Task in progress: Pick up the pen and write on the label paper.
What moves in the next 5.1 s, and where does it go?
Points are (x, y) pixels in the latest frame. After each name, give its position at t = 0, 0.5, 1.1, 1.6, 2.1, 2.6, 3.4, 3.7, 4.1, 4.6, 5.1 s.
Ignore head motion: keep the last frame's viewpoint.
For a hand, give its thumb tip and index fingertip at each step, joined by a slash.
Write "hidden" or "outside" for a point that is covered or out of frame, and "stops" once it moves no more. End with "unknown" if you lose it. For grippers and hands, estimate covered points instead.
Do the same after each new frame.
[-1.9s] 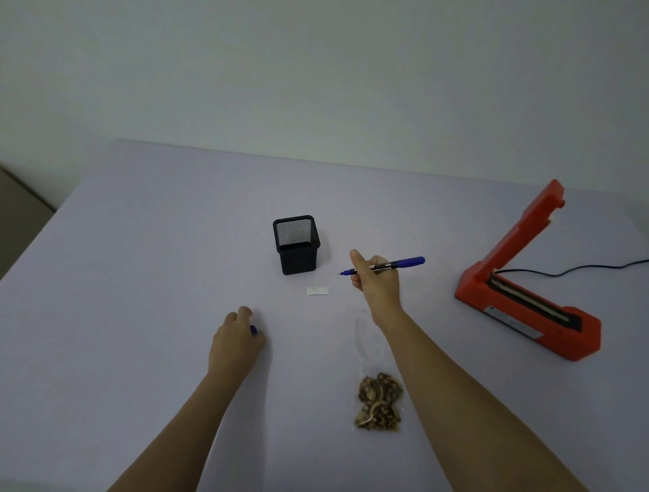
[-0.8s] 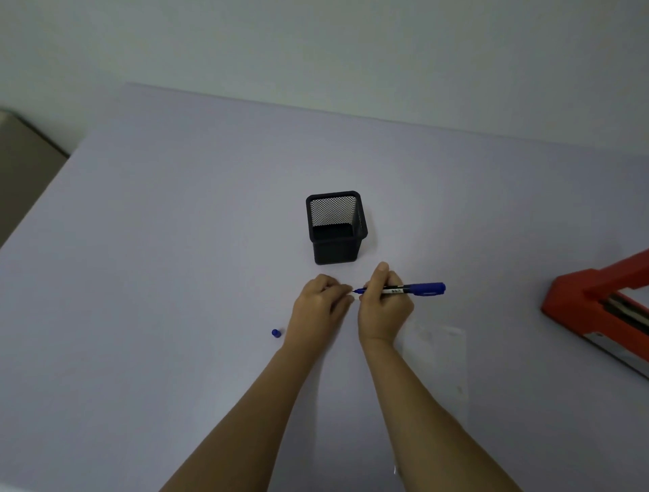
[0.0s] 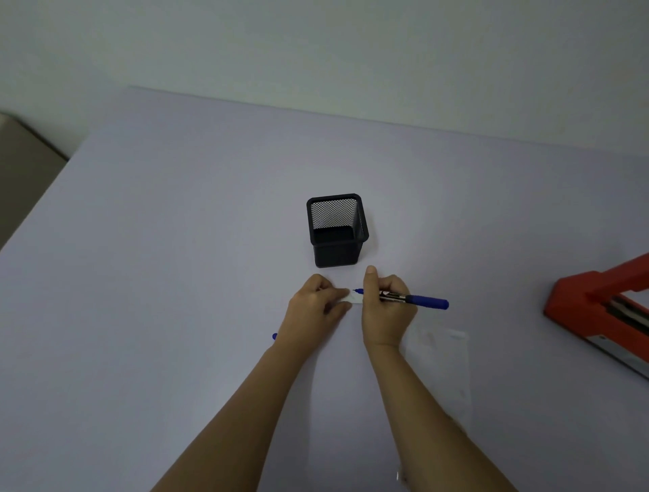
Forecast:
blue marker pen: (401, 298) (388, 271) (392, 274) (387, 281) (381, 284) stops
left hand: (347, 301)/(344, 286) (346, 302)/(344, 290) (349, 298)/(345, 293) (343, 291)/(340, 289) (333, 308)/(337, 298) stops
right hand: (373, 269)/(369, 289) (362, 262)/(367, 286) (365, 261)/(370, 285) (363, 263)/(366, 288) (361, 261)/(364, 290) (361, 263)/(363, 290) stops

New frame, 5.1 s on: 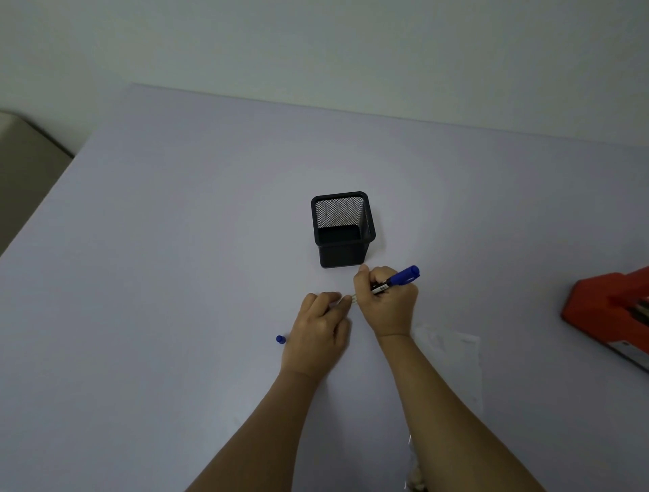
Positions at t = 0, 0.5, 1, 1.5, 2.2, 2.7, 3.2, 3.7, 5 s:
blue marker pen: (384, 286) (385, 285) (385, 284) (385, 283) (383, 286) (382, 287) (382, 286) (382, 284) (429, 264)
right hand: (365, 267)/(366, 290) (367, 267)/(369, 292) (366, 271)/(367, 295) (367, 272)/(368, 295) (364, 269)/(367, 295) (366, 268)/(369, 293) (369, 269)/(372, 294) (369, 268)/(372, 293) (408, 246)/(396, 268)

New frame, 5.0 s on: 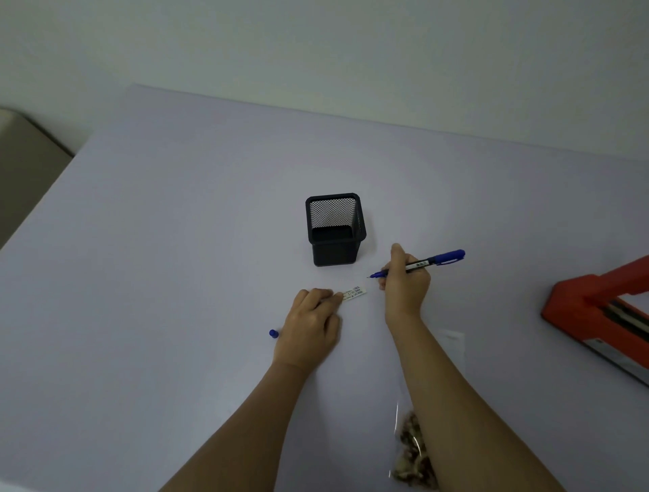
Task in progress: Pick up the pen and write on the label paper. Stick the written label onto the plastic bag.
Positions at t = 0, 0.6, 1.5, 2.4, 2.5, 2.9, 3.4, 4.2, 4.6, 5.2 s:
blue marker pen: (417, 265) (506, 351) (465, 350) (430, 373) (421, 373) (379, 322) (384, 201) (340, 221) stops
small blue pen cap: (274, 333) (274, 333) (362, 350) (356, 374) (348, 374) (324, 337) (336, 220) hidden hidden hidden
left hand: (330, 307)/(336, 296) (337, 303)/(339, 298) (347, 351)/(360, 338) (341, 348)/(356, 392) (334, 350)/(352, 391) (312, 326)/(326, 338) (297, 236)/(292, 220) (289, 274)/(287, 254) (343, 309)/(340, 298) (343, 305)/(345, 302)
right hand: (397, 247)/(386, 268) (486, 313)/(460, 351) (450, 313)/(430, 346) (380, 339)/(404, 383) (377, 342)/(388, 378) (447, 298)/(426, 303) (423, 180)/(423, 173) (394, 218)/(402, 201) (364, 296)/(359, 275) (364, 306)/(362, 304)

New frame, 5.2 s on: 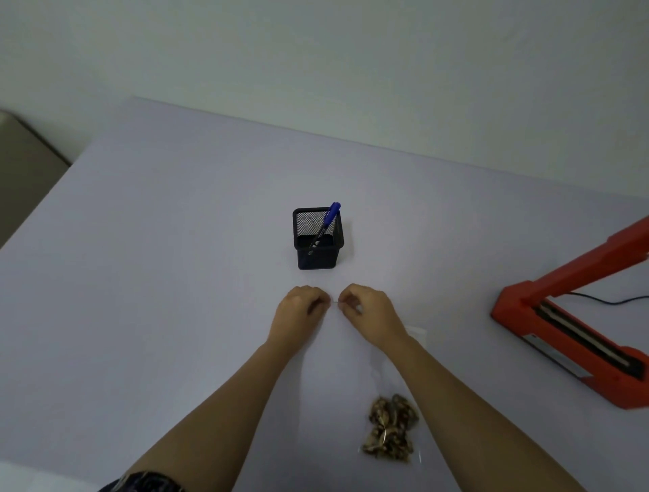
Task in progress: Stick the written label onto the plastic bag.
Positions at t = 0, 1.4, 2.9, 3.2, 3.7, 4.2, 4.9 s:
small white label sticker: (335, 302) (450, 464) (362, 331) (407, 358) (404, 354) stops
white label backing paper: hidden (401, 319) (426, 334) (310, 324) stops
left hand: (324, 303)/(326, 301) (406, 452)/(409, 426) (347, 331)/(349, 328) (394, 355)/(394, 353) (395, 349)/(394, 346) (393, 346)/(395, 344) (398, 353)/(395, 341)
right hand: (342, 303)/(340, 302) (484, 460)/(468, 415) (427, 334)/(426, 330) (429, 357)/(437, 351) (423, 364)/(424, 352) (426, 367)/(419, 355) (421, 365)/(413, 356)

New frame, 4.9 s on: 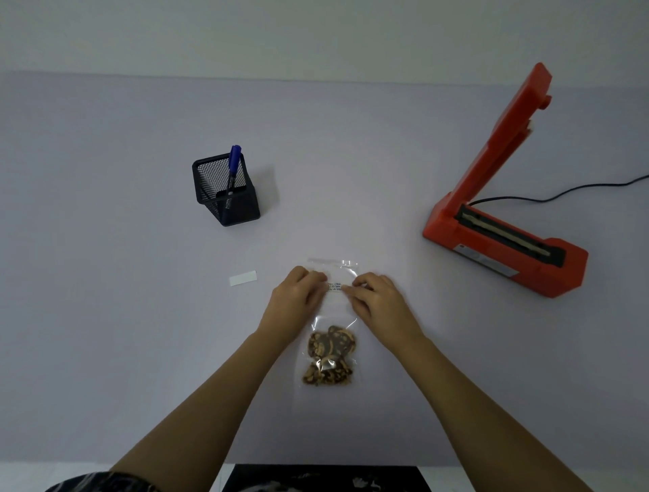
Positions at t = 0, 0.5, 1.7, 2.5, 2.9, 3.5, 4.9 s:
small white label sticker: (335, 287) (336, 286) (328, 288) (328, 288) (328, 288) (328, 288) (333, 100)
clear plastic bag of dried slices: (331, 326) (331, 326) (331, 326) (331, 326) (331, 326) (324, 327) (333, 126)
left hand: (326, 287)/(325, 277) (334, 303)/(327, 283) (330, 305)/(311, 281) (316, 305)/(313, 283) (318, 306)/(309, 280) (305, 313)/(290, 295) (314, 110)/(309, 115)
right hand: (351, 294)/(345, 288) (350, 294)/(344, 287) (354, 303)/(341, 276) (348, 303)/(338, 282) (347, 303)/(343, 276) (321, 361)/(346, 325) (334, 135)/(353, 119)

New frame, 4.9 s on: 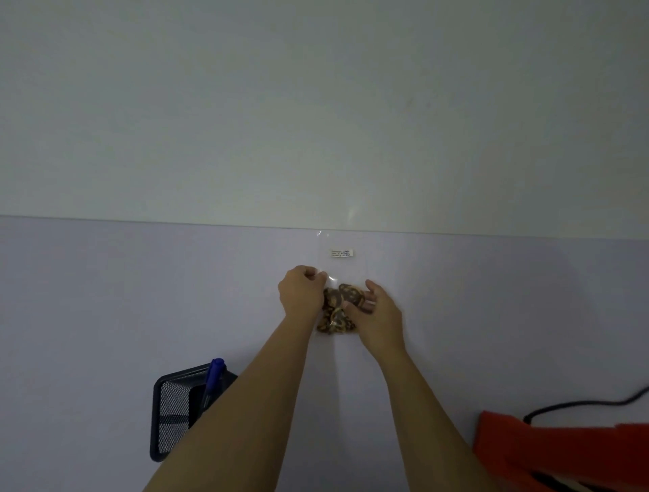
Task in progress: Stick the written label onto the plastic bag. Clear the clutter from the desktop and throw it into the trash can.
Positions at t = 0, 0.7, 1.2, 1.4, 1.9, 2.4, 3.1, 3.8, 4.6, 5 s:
black mesh pen holder: (182, 411) (182, 411) (210, 385) (249, 317) (294, 229) (300, 225) (291, 224) (291, 224) (291, 224) hidden
left hand: (320, 271)/(314, 272) (241, 356)/(175, 327) (236, 381)/(162, 353) (271, 316)/(208, 285) (314, 224)/(270, 196) (324, 211)/(272, 190) outside outside outside outside
right hand: (344, 305)/(366, 280) (291, 388)/(308, 352) (287, 399)/(302, 353) (308, 383)/(322, 344) (311, 382)/(323, 346) (313, 382)/(325, 346) (301, 470)/(319, 420) outside outside outside

